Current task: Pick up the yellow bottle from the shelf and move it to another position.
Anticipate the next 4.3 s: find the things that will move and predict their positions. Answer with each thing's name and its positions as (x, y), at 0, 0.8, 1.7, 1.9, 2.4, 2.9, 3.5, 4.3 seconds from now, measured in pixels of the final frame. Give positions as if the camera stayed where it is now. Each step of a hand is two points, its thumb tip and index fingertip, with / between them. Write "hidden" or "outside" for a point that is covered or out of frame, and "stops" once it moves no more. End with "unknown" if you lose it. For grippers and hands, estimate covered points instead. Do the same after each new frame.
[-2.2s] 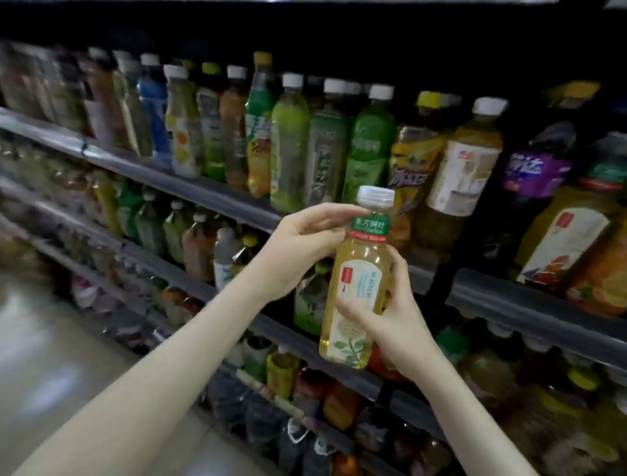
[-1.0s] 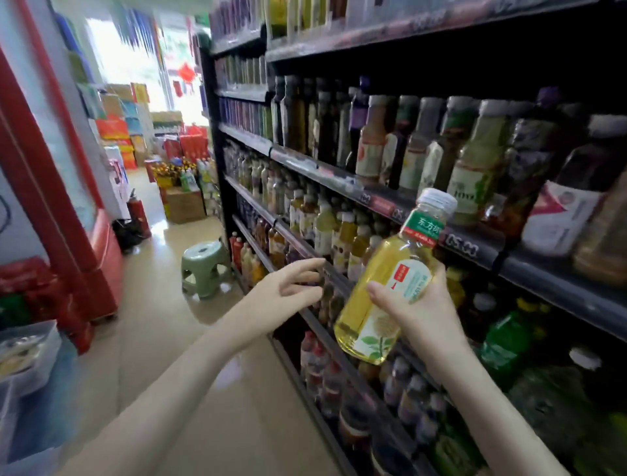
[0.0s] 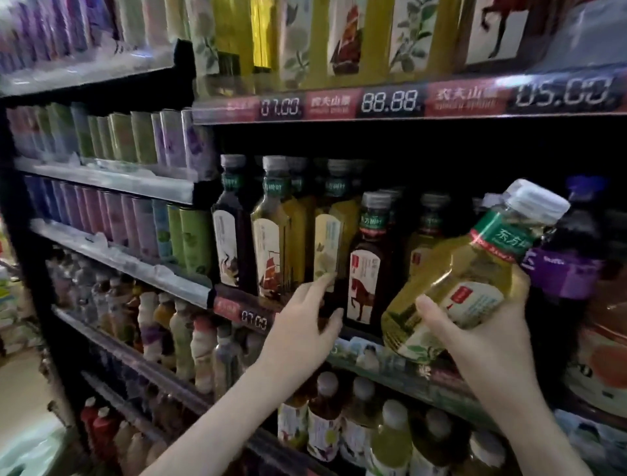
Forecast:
yellow tea bottle with green neck label: (468, 280) (443, 281) (411, 265) (412, 274) hidden hidden hidden hidden
left hand: (339, 308)/(334, 270) (383, 299)/(354, 233) (404, 307)/(402, 258) (469, 353)/(472, 305) unknown
right hand: (416, 307)/(478, 253) (403, 297)/(493, 268) (421, 308)/(452, 265) (495, 343)/(515, 310) unknown

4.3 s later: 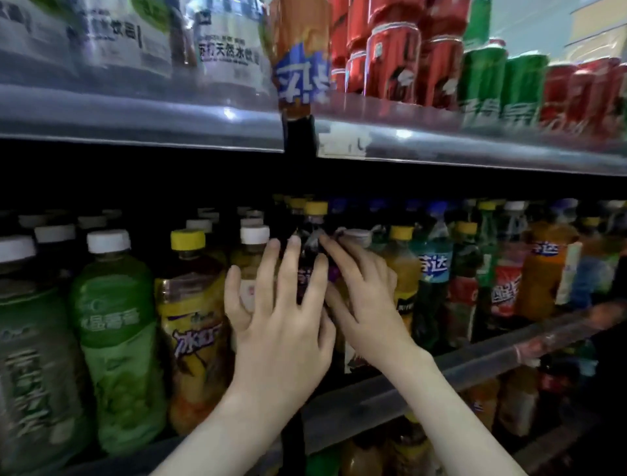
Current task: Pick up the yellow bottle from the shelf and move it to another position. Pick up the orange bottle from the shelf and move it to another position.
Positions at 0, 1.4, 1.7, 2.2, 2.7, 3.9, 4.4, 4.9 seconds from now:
red-label juice bottle with yellow cap: (462, 285) (462, 285) (476, 289) (550, 308) (578, 437) (543, 416) (477, 420) (565, 413)
orange Fanta bottle with blue cap: hidden (505, 407) (505, 407) (505, 407) (505, 407) (534, 450) (564, 444) (608, 435)
left hand: (315, 305)/(311, 255) (439, 296)/(439, 251) (443, 326)/(439, 278) (583, 362)/(520, 310) outside/(546, 420) (548, 454)/(506, 423) unknown
right hand: (326, 277)/(325, 233) (444, 274)/(445, 230) (468, 290)/(468, 256) (569, 313)/(587, 277) (589, 421)/(573, 385) (537, 413)/(540, 390) (469, 418)/(455, 389) (578, 444)/(525, 388)

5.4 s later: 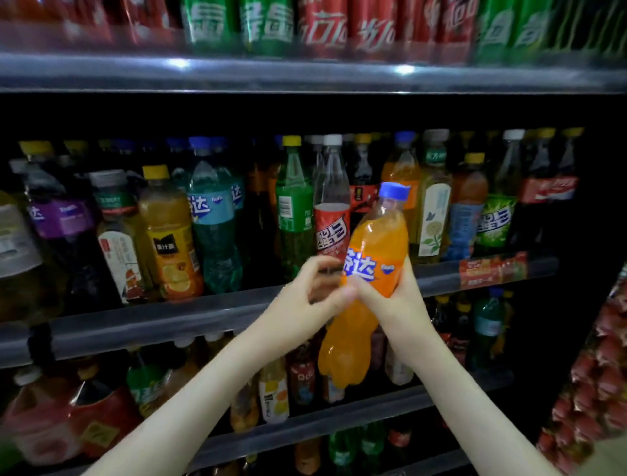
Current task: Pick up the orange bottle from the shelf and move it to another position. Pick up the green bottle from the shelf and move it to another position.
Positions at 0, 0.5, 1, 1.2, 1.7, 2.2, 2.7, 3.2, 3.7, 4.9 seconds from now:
orange Fanta bottle with blue cap: (365, 282) (378, 244) (377, 228) (379, 226) (365, 226) (362, 198) (298, 214) (286, 211) stops
green Sprite bottle with yellow cap: (295, 209) (295, 209) (295, 209) (295, 209) (295, 209) (203, 212) (148, 213) (192, 209) (215, 227) (259, 318)
left hand: (362, 292)/(351, 259) (361, 300)/(348, 270) (305, 231)/(282, 189) (313, 227)/(278, 174) (313, 230)/(264, 189) (256, 238)/(210, 212) (209, 241)/(156, 213) (228, 236)/(185, 202) (246, 248)/(205, 211) (276, 367)/(269, 335)
right hand: (345, 280)/(366, 244) (356, 258)/(374, 228) (360, 229)/(373, 210) (361, 228)/(373, 208) (345, 231)/(359, 212) (330, 213)/(357, 186) (273, 212)/(308, 197) (270, 234)/(306, 180) (287, 245)/(303, 185) (250, 323)/(248, 288)

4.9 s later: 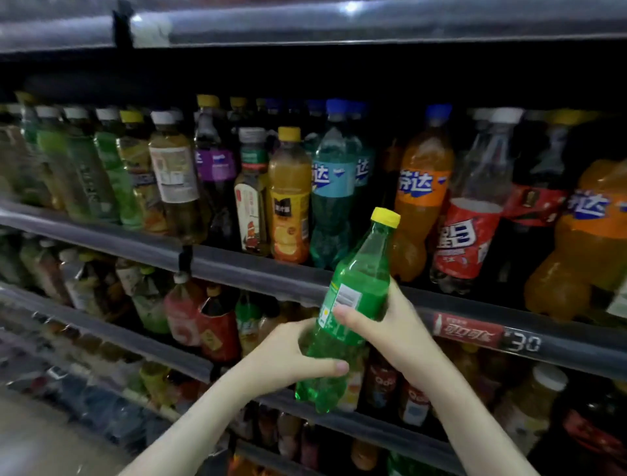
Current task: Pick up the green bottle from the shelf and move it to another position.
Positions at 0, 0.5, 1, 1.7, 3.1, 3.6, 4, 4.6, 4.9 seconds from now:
green Sprite bottle with yellow cap: (349, 310) (158, 316) outside outside outside outside (72, 290) outside outside
right hand: (336, 314)/(347, 274) (135, 317)/(173, 260) outside outside outside outside (73, 278)/(102, 244) (0, 318)/(13, 283) outside

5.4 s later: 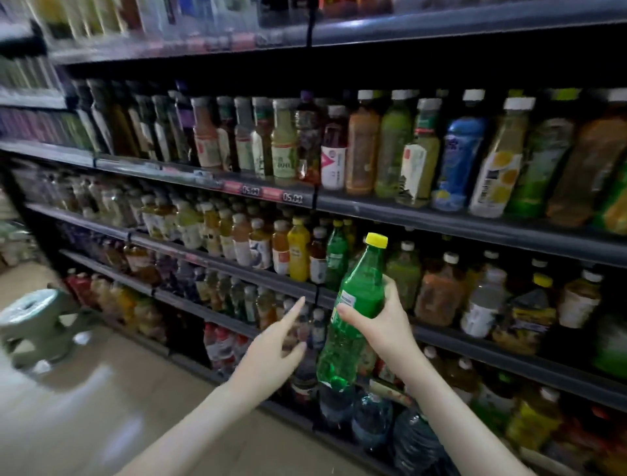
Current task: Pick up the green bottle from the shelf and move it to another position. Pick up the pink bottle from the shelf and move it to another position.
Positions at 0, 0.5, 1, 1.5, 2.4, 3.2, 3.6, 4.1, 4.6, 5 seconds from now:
green Sprite bottle with yellow cap: (354, 312) (254, 209) (183, 146) (165, 130) (182, 131) (208, 281) (228, 405) (236, 448) (221, 415) (221, 415)
purple Fanta bottle with blue cap: (184, 123) (184, 123) (184, 123) (184, 123) (144, 118) (172, 275) (198, 387) (214, 441) (194, 400) (194, 400)
left hand: (307, 338)/(306, 292) (221, 220)/(226, 201) (165, 155)/(162, 135) (184, 123)/(173, 90) (153, 119)/(136, 103) (172, 276)/(180, 269) (196, 392)/(201, 382) (212, 449)/(216, 434) (194, 382)/(200, 364) (184, 245)/(193, 239)
right hand: (338, 307)/(369, 272) (241, 212)/(261, 184) (176, 150)/(196, 124) (159, 134)/(186, 114) (175, 133)/(204, 116) (195, 288)/(209, 275) (214, 414)/(228, 398) (226, 459)/(240, 440) (214, 385)/(226, 374) (188, 248)/(191, 238)

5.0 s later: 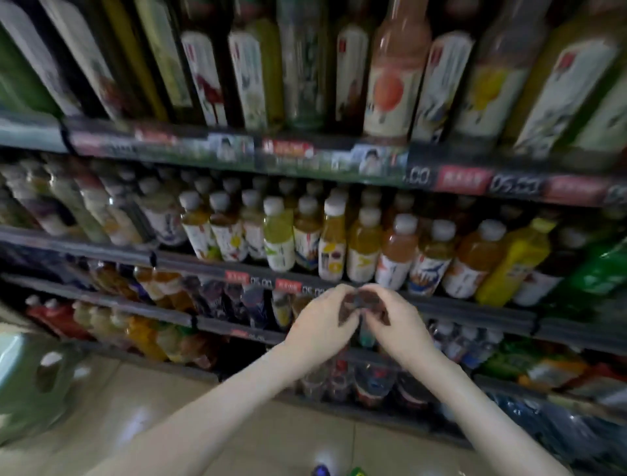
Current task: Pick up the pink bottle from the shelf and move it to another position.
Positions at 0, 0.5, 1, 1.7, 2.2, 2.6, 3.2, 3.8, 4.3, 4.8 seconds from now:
pink grapefruit drink bottle with white cap: (394, 71) (394, 71) (397, 66) (381, 81) (461, 134) (458, 267) (521, 292) (447, 289) (333, 300) (204, 261)
left hand: (358, 309)/(360, 290) (425, 124)/(424, 66) (427, 79)/(382, 3) (409, 103)/(380, 41) (463, 188)/(441, 86) (447, 310)/(430, 260) (440, 266)/(453, 231) (402, 295)/(407, 268) (262, 311)/(263, 294) (156, 239)/(163, 214)
right hand: (361, 310)/(354, 288) (499, 151)/(530, 89) (591, 109)/outside (473, 104)/(532, 3) (427, 169)/(451, 121) (429, 272)/(444, 246) (500, 291)/(524, 266) (432, 296)/(445, 263) (314, 308)/(328, 280) (176, 266)/(199, 234)

